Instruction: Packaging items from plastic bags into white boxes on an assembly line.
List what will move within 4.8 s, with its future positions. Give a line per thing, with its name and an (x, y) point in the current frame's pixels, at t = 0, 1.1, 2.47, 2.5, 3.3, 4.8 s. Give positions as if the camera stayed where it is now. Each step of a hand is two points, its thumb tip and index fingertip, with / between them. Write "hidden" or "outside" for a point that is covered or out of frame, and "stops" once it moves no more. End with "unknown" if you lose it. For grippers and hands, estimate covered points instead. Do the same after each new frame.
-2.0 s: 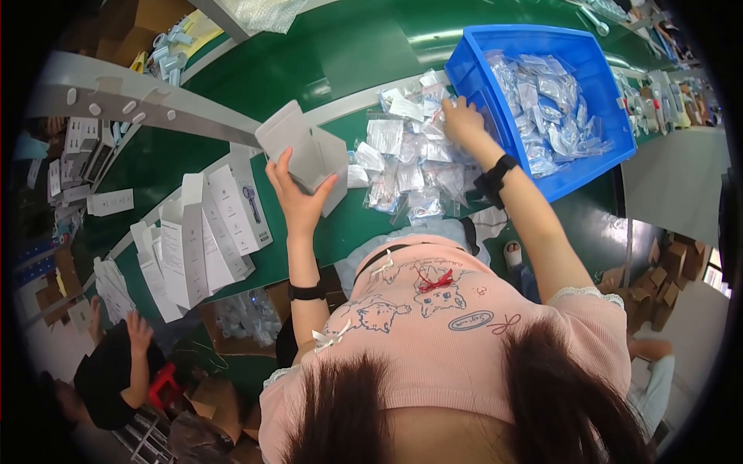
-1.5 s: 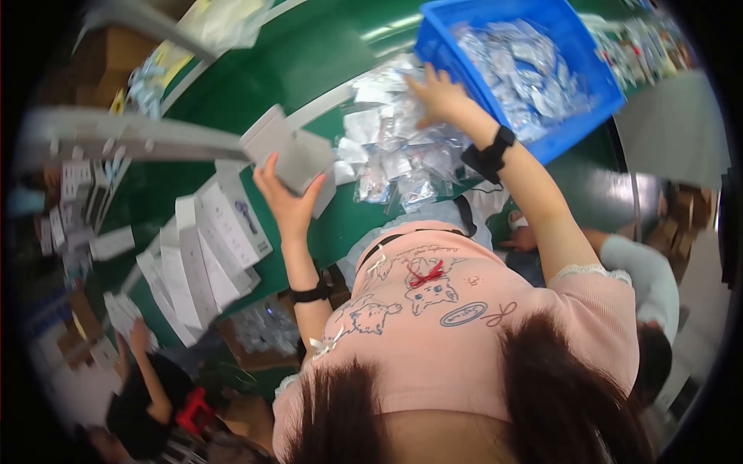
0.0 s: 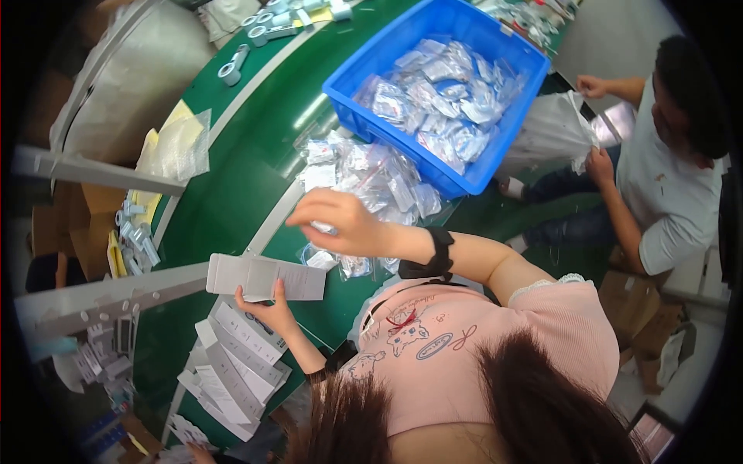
white cardboard box: (273, 280) (268, 280) (266, 282) (267, 282) (257, 285) (293, 269)
left hand: (278, 280)/(238, 285) (287, 281)/(246, 289) (288, 284)/(249, 294) (289, 283)/(250, 294) (278, 287)/(242, 299) (312, 300)/(277, 304)

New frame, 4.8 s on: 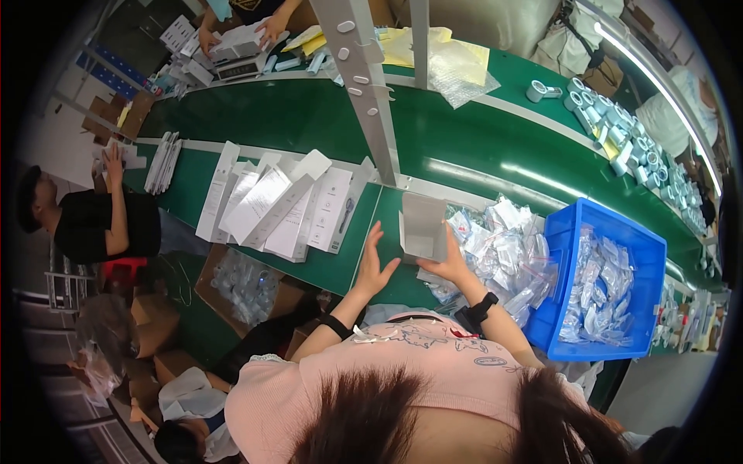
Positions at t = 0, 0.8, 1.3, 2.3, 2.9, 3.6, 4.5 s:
white cardboard box: (423, 232) (400, 195) (389, 183) (388, 185) (392, 205) hidden (403, 213)
left hand: (399, 260)/(379, 228) (383, 271)/(376, 252) (384, 272)/(377, 253) unknown
right hand: (419, 261)/(438, 216) (396, 223)/(425, 182) (389, 212)/(415, 170) (388, 221)/(410, 184) (387, 242)/(411, 202) unknown

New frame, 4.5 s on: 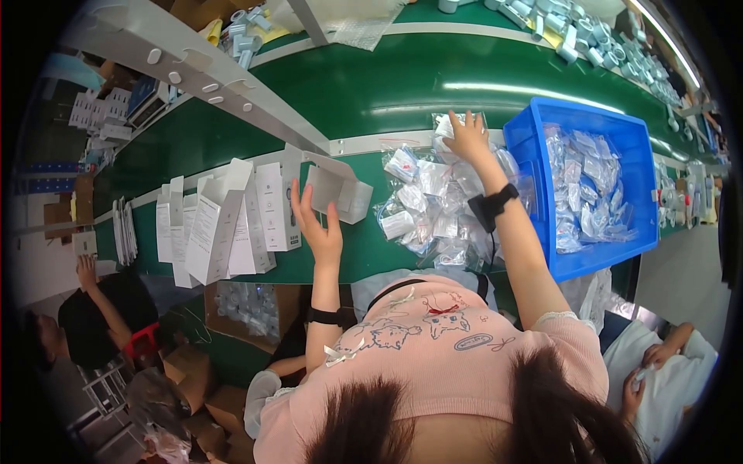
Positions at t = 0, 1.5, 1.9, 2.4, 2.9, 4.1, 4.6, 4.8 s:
small clear accessory bag: hidden (473, 149) (462, 154) (391, 164) hidden hidden hidden hidden
left hand: (331, 204)/(307, 184) (326, 215)/(297, 202) (356, 220)/(326, 194) (360, 224)/(336, 204) (357, 224)/(333, 217) (359, 224)/(335, 210) (369, 225)/(303, 197) (363, 229)/(310, 194)
right hand: (451, 136)/(450, 113) (481, 132)/(481, 122) (469, 148)/(465, 129) (391, 163)/(384, 140) (447, 165)/(440, 147) (431, 213)/(429, 195) (373, 216)/(357, 150) (365, 240)/(346, 167)

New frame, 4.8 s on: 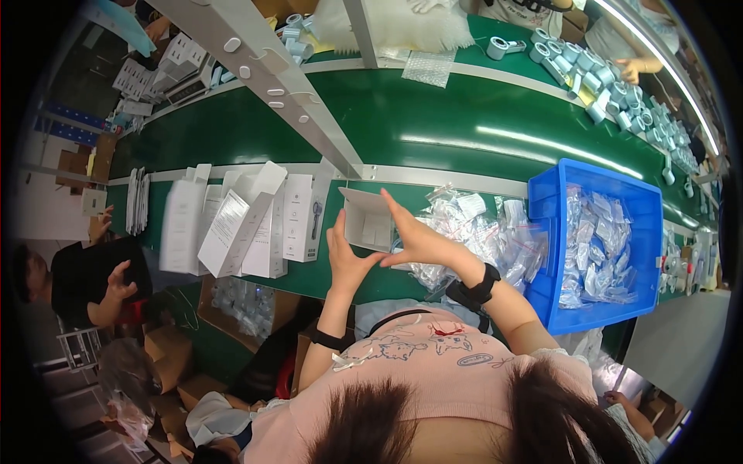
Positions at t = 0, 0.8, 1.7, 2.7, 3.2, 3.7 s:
white cardboard box: (367, 222) (370, 218) (348, 198) (356, 192) (368, 200) (358, 191)
left hand: (382, 255)/(339, 212) (357, 281)/(346, 228) (328, 205)/(327, 199) (331, 195)/(327, 191) unknown
right hand: (384, 266)/(381, 194) (385, 257)/(386, 193) (362, 225)/(365, 176) (387, 202)/(380, 185) (382, 219)/(402, 163) (367, 227)/(388, 165)

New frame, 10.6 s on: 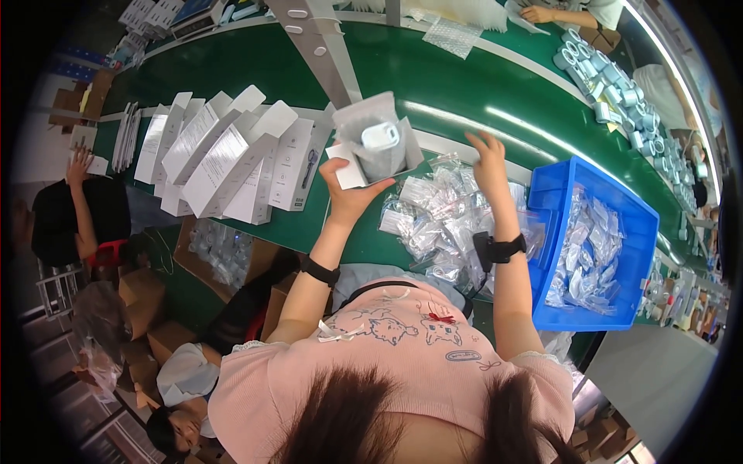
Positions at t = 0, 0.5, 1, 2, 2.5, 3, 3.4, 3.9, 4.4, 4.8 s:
white cardboard box: (374, 148) (367, 147) (369, 151) (463, 39) (429, 35) stops
white cardboard box: (232, 167) (232, 167) (232, 167) (347, 198) (355, 218) (405, 153) (395, 149) (363, 143) stops
bubble-wrapped handheld fan: (377, 139) (365, 155) (363, 152) (461, 31) (425, 27) stops
bubble-wrapped handheld fan: hidden (521, 19) (521, 19) (521, 19) (489, 99) (503, 110) (430, 118) (367, 145) (361, 146) (356, 146)
small clear accessory bag: hidden (489, 142) (387, 160) hidden hidden hidden hidden hidden hidden hidden
small clear accessory bag: hidden hidden hidden hidden hidden hidden hidden (458, 171) (453, 141) (457, 128)
left hand: (391, 181)/(347, 161) (383, 168)/(370, 154) (369, 151)/(361, 152) (370, 221)/(355, 170) (370, 211)/(357, 170) (407, 183)/(388, 135) (425, 175)/(383, 145) (380, 169)/(346, 139) (365, 153)/(356, 151) (360, 149)/(352, 147)
right hand: (478, 162)/(469, 138) (496, 174)/(498, 154) (410, 166)/(398, 154) (457, 74)/(470, 54) (495, 77)/(519, 60) (529, 90)/(540, 79) (442, 122)/(469, 96) (460, 184)/(467, 166) (464, 162)/(470, 146) (453, 142)/(461, 136)

